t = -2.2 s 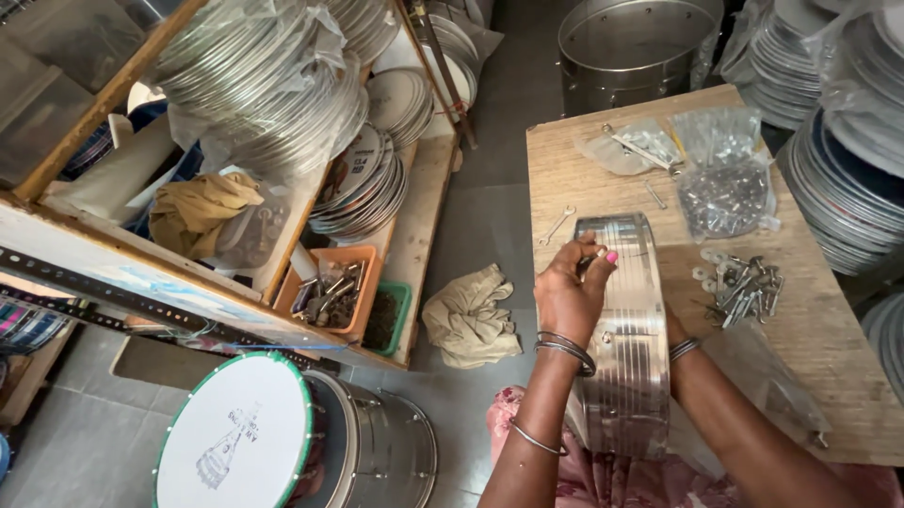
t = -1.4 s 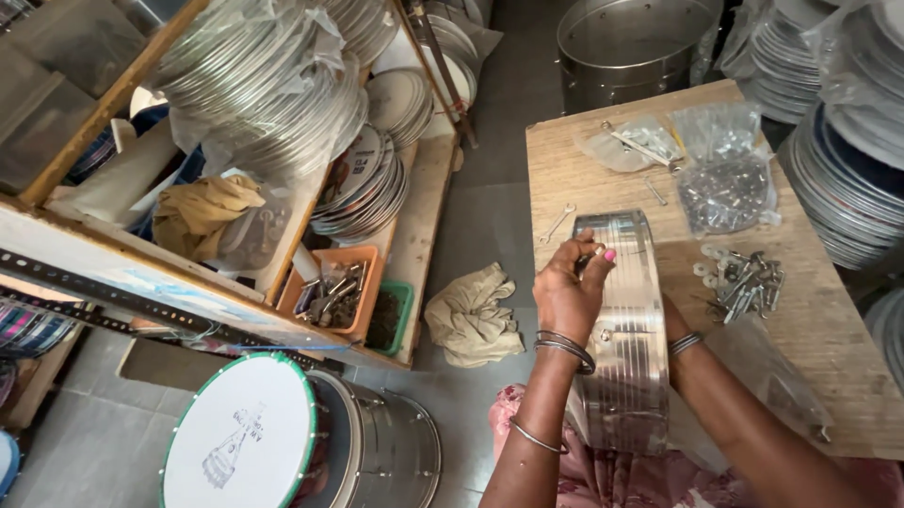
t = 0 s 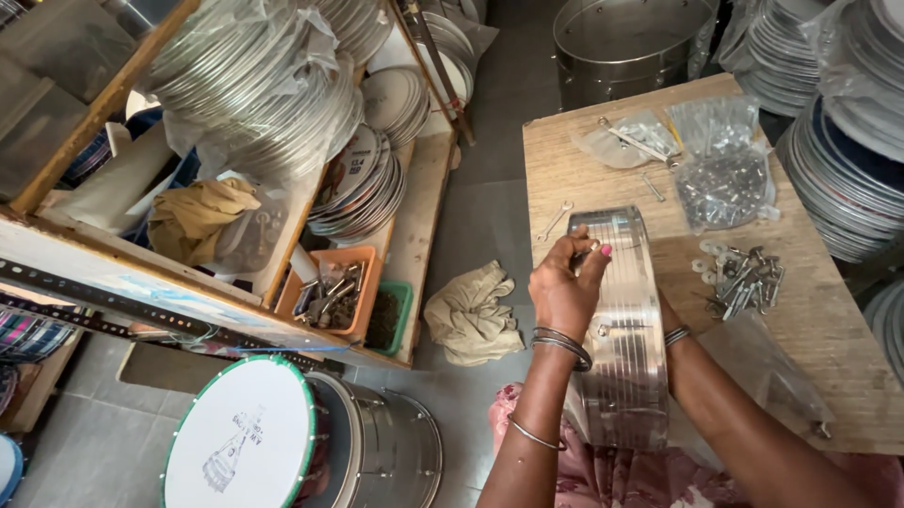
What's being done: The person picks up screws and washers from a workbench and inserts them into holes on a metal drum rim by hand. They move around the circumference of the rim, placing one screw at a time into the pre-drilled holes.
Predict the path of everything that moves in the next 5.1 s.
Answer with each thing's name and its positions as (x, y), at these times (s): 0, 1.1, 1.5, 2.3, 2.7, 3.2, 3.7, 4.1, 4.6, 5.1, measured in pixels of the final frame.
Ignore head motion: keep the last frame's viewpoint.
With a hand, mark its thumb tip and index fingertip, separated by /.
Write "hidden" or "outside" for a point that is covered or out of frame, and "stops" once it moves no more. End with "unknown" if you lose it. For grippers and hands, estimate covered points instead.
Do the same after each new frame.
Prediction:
shiny metal drum shell: (620, 326) (621, 328) (623, 329) (621, 324) (620, 326) (618, 330) (608, 364) (596, 306) (589, 294) (591, 276)
left hand: (605, 251)/(588, 247) (600, 249)/(609, 247) (604, 252)/(608, 247) (600, 246)/(607, 238) (598, 247)/(607, 242) (595, 254)/(605, 248) (590, 344)/(598, 334) (569, 336)/(572, 318) (589, 264)/(590, 231) (567, 239)/(574, 213)
right hand: (616, 275)/(593, 286) (598, 305)/(579, 317) (598, 301)/(579, 313) (603, 287)/(583, 299) (602, 282)/(582, 293) (615, 262)/(593, 271) (623, 263)/(601, 262) (611, 305)/(594, 286) (597, 324)/(583, 295) (635, 303)/(608, 295)

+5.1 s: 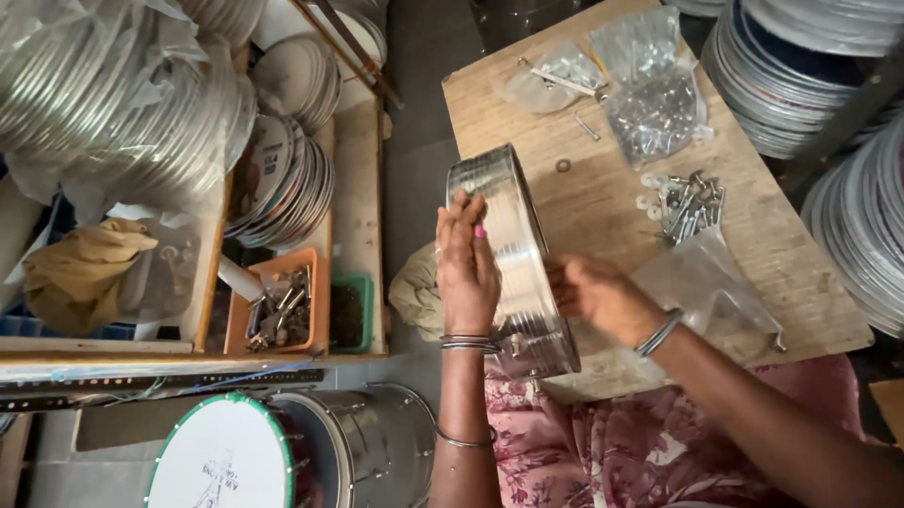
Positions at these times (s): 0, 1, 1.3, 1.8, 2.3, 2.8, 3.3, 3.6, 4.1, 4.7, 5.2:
shiny metal drum shell: (508, 262) (512, 245) (511, 232) (501, 241) (509, 277) (497, 289) (501, 287) (502, 293) (507, 292) (502, 284) (513, 264)
small chrome lug post: hidden hidden hidden hidden (540, 206) (500, 228) (495, 228) (500, 232) (506, 232) (493, 232) (503, 229)
left hand: (475, 229)/(476, 198) (469, 224)/(477, 193) (468, 221)/(476, 193) (463, 219)/(461, 187) (510, 241)/(498, 222) (489, 240)/(491, 235) (481, 239)/(491, 238) (484, 240)/(494, 239) (489, 239)/(499, 239) (481, 240)/(497, 243) (489, 236)/(501, 238)
right hand: (567, 273)/(542, 267) (703, 242)/(703, 240) (725, 191)/(722, 179) (721, 188)/(723, 184) (558, 198)/(550, 181) (511, 210)/(506, 209) (511, 218)/(509, 213) (509, 215)/(509, 210) (518, 217)/(522, 218) (650, 125)/(634, 122) (701, 210)/(703, 210)

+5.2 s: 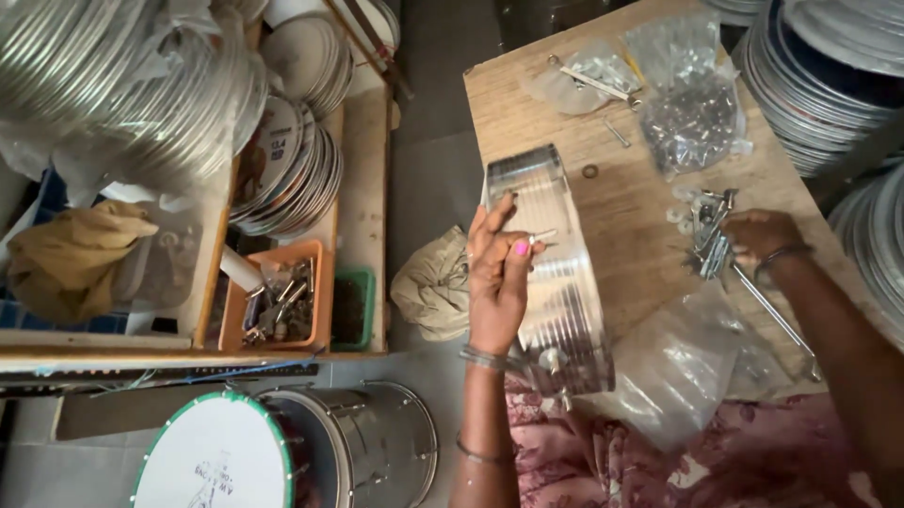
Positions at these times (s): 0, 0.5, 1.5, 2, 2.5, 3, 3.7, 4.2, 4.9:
shiny metal drum shell: (549, 274) (546, 255) (547, 256) (539, 293) (536, 309) (532, 311) (529, 315) stops
small chrome lug post: (541, 237) (532, 251) (532, 242) (533, 249) (535, 256) (528, 262) (521, 267) (505, 269) (515, 278)
white plastic washer: hidden hidden (680, 190) (585, 228) (548, 242) (538, 241) (527, 250) (513, 262) hidden
short metal screw: hidden hidden hidden hidden (589, 246) (583, 242) (578, 245) (548, 255) (560, 243)
left hand: (526, 243)/(538, 246) (519, 250)/(533, 253) (521, 244)/(534, 250) (517, 256)/(531, 258) (522, 263)/(530, 260) (516, 269)/(509, 256) (527, 277)/(512, 272) (505, 277)/(496, 269) (499, 283)/(495, 288)
right hand: (723, 225)/(724, 225) (687, 212)/(679, 209) (700, 191)/(689, 188) (610, 227)/(594, 203) (565, 254)/(557, 233) (558, 249)/(557, 234) (550, 254)/(549, 240) (537, 272)/(523, 244) (541, 260)/(528, 236)

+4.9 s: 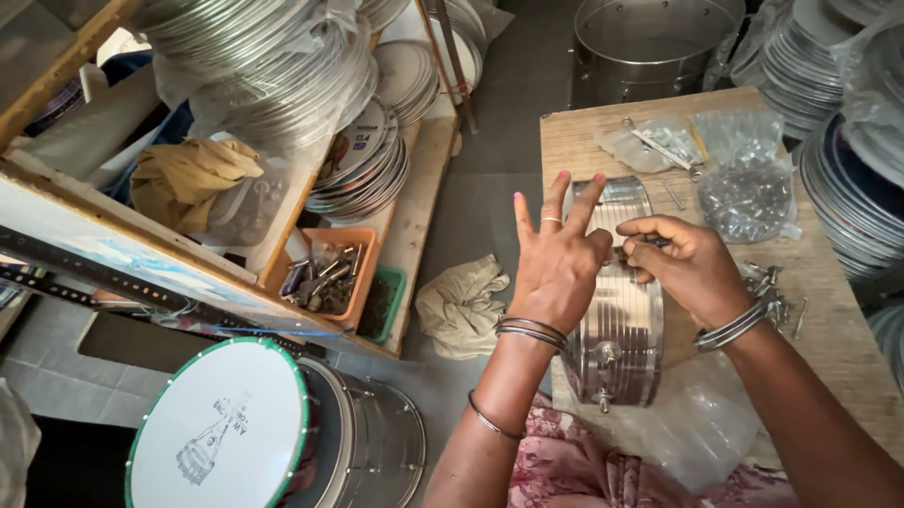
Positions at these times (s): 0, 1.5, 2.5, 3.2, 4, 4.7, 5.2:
small chrome lug post: (614, 253) (598, 241) (606, 242) stops
left hand: (599, 254)/(594, 258) (603, 255)/(591, 225) (622, 249)/(600, 226) (619, 247)/(614, 229) stops
right hand: (629, 251)/(620, 230) (662, 250)/(652, 236) (616, 255)/(606, 254) (617, 252)/(596, 258) (616, 250)/(590, 257) (614, 253)/(589, 258) (610, 260)/(590, 271)

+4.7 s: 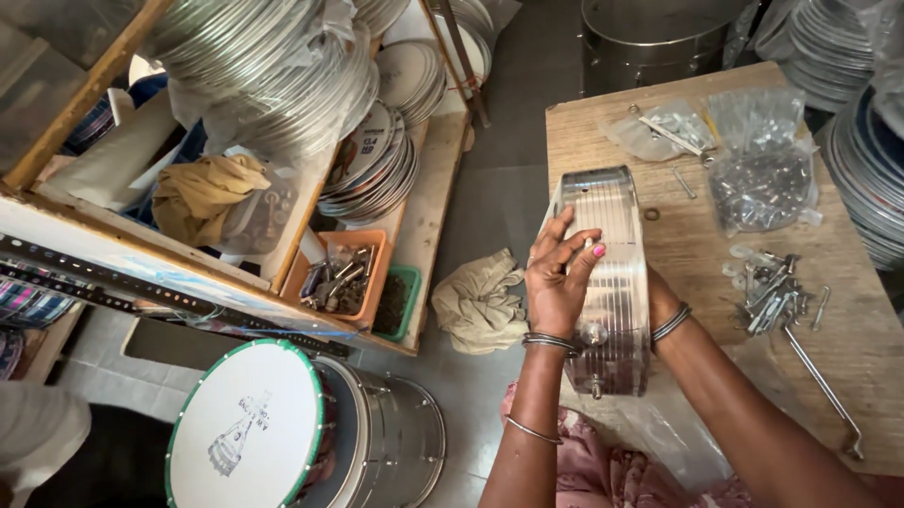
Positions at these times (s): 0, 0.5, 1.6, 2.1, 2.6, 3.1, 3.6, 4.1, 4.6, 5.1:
small chrome lug post: (589, 243) (591, 244) (584, 243) (586, 242) (583, 242) (583, 244) (582, 244) (580, 238) (580, 223) (584, 228)
left hand: (603, 252)/(594, 231) (602, 247)/(596, 233) (592, 243)/(592, 232) (592, 244)/(591, 233) (590, 243)/(589, 234) (593, 245)/(587, 232) (591, 246)/(587, 235) (590, 240)/(584, 228) (589, 225)/(584, 212) (593, 231)/(586, 217)

